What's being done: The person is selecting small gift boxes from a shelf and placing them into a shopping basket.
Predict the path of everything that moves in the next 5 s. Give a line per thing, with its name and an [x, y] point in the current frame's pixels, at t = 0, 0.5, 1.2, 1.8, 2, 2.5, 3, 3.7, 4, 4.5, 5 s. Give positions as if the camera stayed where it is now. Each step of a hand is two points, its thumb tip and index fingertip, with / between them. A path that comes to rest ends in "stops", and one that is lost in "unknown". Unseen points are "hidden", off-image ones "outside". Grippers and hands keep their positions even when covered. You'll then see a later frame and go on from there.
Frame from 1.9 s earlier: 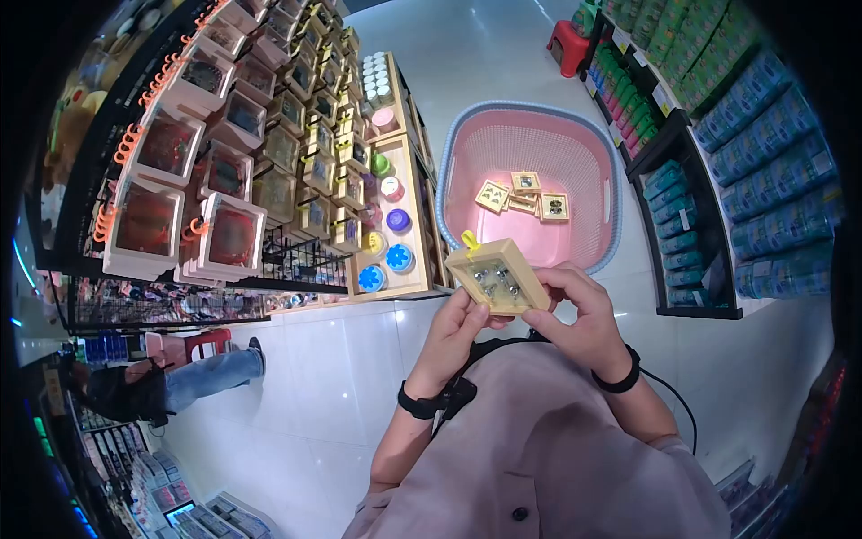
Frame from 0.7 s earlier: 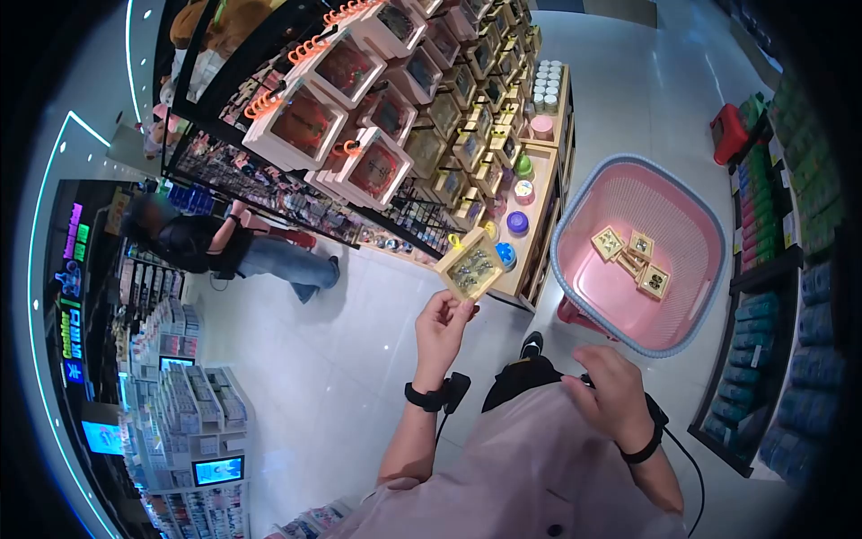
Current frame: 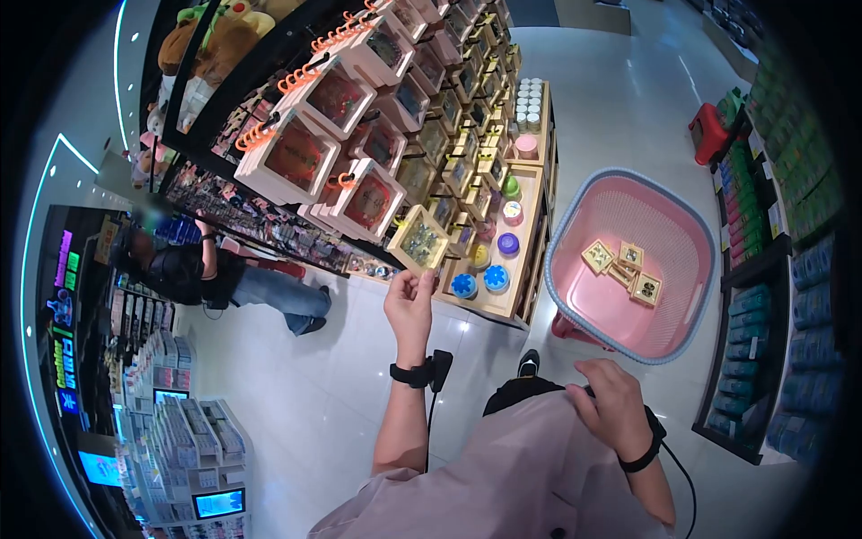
yellow box with small silver bow clips: [420, 241] [394, 239] [392, 239] [395, 236] [400, 242] [411, 242] [413, 243] [461, 250] [562, 246] [597, 255] [587, 257]
left hand: [428, 272]/[426, 274] [395, 262]/[394, 266] [400, 277]/[390, 270] [395, 244]/[392, 239] [403, 252]/[400, 247] [415, 252]/[416, 247] [420, 259]/[414, 252] [460, 263]/[454, 252] [559, 250]/[560, 249] [599, 244]/[593, 243] [586, 250]/[583, 249]
right hand: [576, 390]/[584, 368] [557, 391]/[566, 370] [571, 342]/[581, 328] [578, 321]/[589, 310] [589, 327]/[598, 316] [603, 330]/[612, 319] [607, 323]/[613, 313] [608, 328]/[614, 316] [612, 335]/[618, 322] [655, 370]/[662, 362] [654, 393]/[660, 386]

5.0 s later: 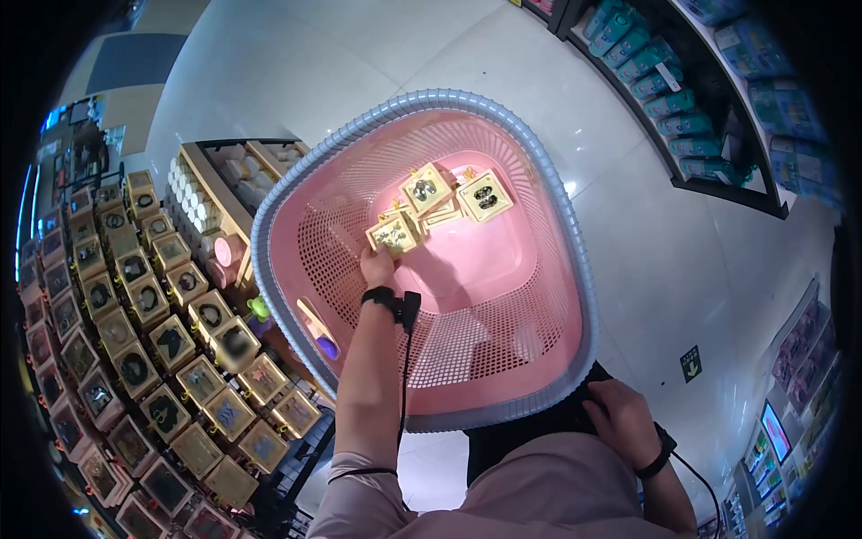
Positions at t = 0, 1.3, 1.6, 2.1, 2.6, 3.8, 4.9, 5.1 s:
yellow box with black hair clips: [485, 197] [487, 217] [468, 251] [375, 511] outside outside outside outside
left hand: [381, 241]/[380, 239] [475, 232]/[475, 232] [458, 277]/[455, 267] [387, 512]/[368, 500] outside outside outside/[318, 512] outside/[323, 510]
right hand: [592, 407]/[596, 389] [592, 382]/[597, 364] [593, 406]/[595, 395] [416, 496]/[389, 477] outside outside outside outside

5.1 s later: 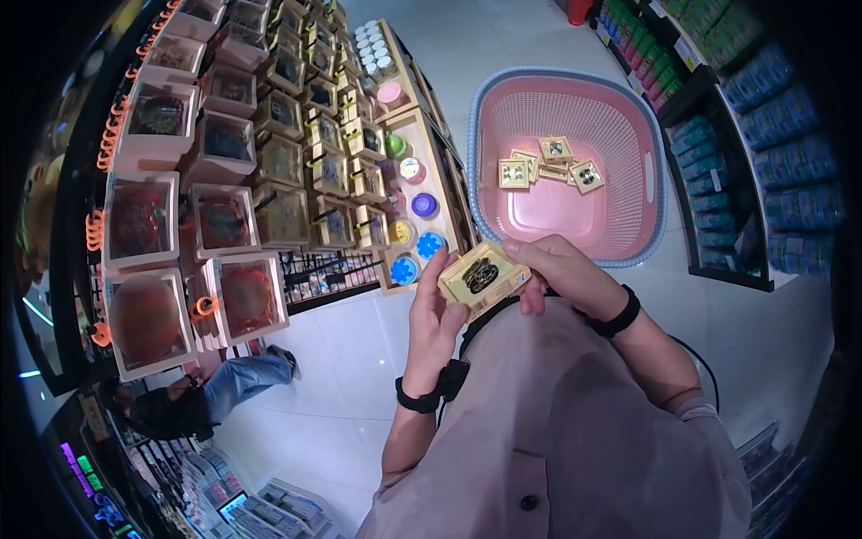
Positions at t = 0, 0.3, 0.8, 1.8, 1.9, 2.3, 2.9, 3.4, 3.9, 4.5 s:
yellow box with black hair clips: [482, 279] [480, 281] [479, 265] [359, 281] [343, 286] [333, 288] [344, 286] [337, 284] [337, 287] [306, 297]
left hand: [462, 300]/[440, 249] [459, 297]/[442, 249] [475, 296]/[432, 247] [376, 318]/[368, 306] [365, 320]/[355, 309] [360, 322]/[348, 314] [370, 320]/[359, 313] [366, 316]/[354, 310] [364, 318]/[354, 313] [328, 321]/[321, 318]
right hand: [512, 240]/[516, 291] [512, 240]/[519, 293] [512, 253]/[509, 281] [498, 280]/[490, 278] [498, 281]/[489, 279] [504, 281]/[496, 280] stops

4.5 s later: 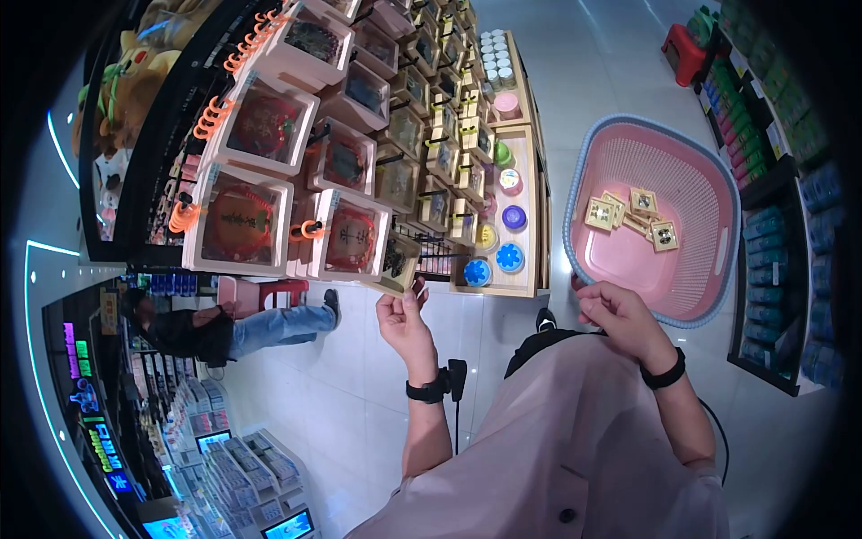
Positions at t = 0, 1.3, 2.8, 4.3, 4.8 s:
yellow box with black hair clips: [664, 236] [661, 230] [603, 262] [604, 286] [607, 286]
left hand: [408, 291]/[401, 287] [482, 358]/[465, 352] [591, 272]/[600, 242] [572, 258]/[601, 270] [574, 260]/[606, 275]
right hand: [586, 304]/[578, 302] [657, 242]/[674, 222] [588, 307]/[636, 227] [645, 283]/[639, 260] [646, 278]/[632, 266]

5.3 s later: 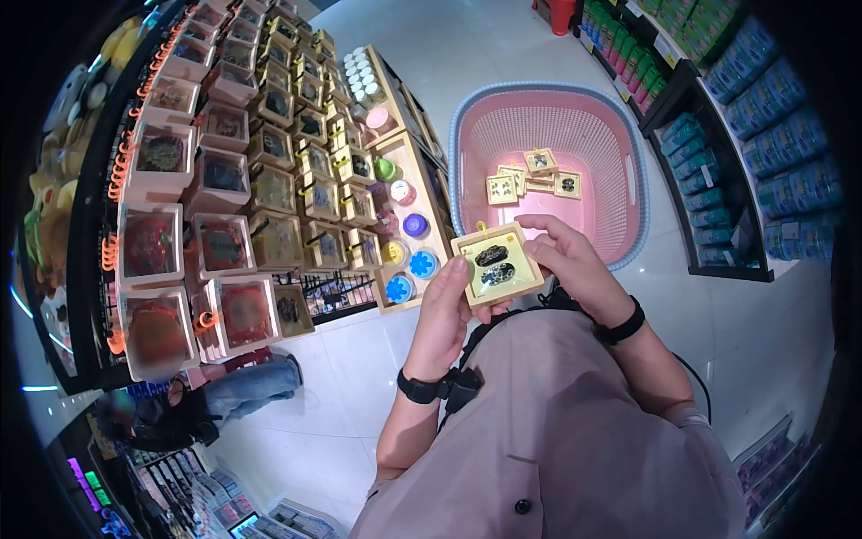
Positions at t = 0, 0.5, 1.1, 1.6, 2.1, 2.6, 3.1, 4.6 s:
yellow box with black hair clips: [496, 264] [516, 258] [395, 289] [330, 305] [322, 295] [322, 299] [299, 307] [298, 307]
left hand: [459, 260]/[491, 257] [476, 287]/[488, 255] [397, 315]/[384, 301] [334, 328]/[333, 324] [333, 318]/[329, 313] [327, 322]/[328, 318] [304, 327]/[308, 330] [444, 401]/[438, 406]
right hand: [530, 244]/[515, 229] [540, 246]/[518, 217] [516, 266]/[507, 249] [496, 280]/[487, 266] [507, 276]/[500, 262] [503, 277]/[497, 263] [502, 277]/[495, 262] [577, 201]/[578, 203]

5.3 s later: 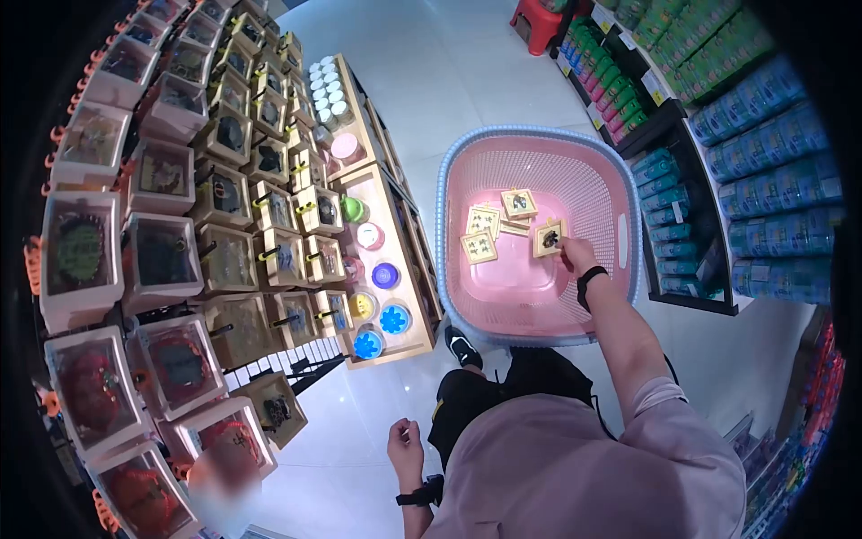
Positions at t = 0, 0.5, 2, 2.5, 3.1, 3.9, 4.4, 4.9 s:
yellow box with black hair clips: [548, 239] [475, 332] [486, 409] [532, 379] [545, 397] [548, 380] [546, 378] [482, 398]
left hand: [414, 423]/[408, 421] [469, 409]/[425, 364] [434, 437]/[452, 355] [504, 407]/[492, 357] [511, 426]/[500, 372] [519, 414]/[511, 364] [518, 412]/[511, 364] [466, 429]/[454, 393]
right hand: [558, 243]/[558, 246] [508, 349]/[513, 332] [521, 438]/[530, 428] [586, 374]/[564, 367] [596, 396]/[546, 379] [595, 380]/[543, 356] [589, 370]/[550, 361] [554, 378]/[526, 365]

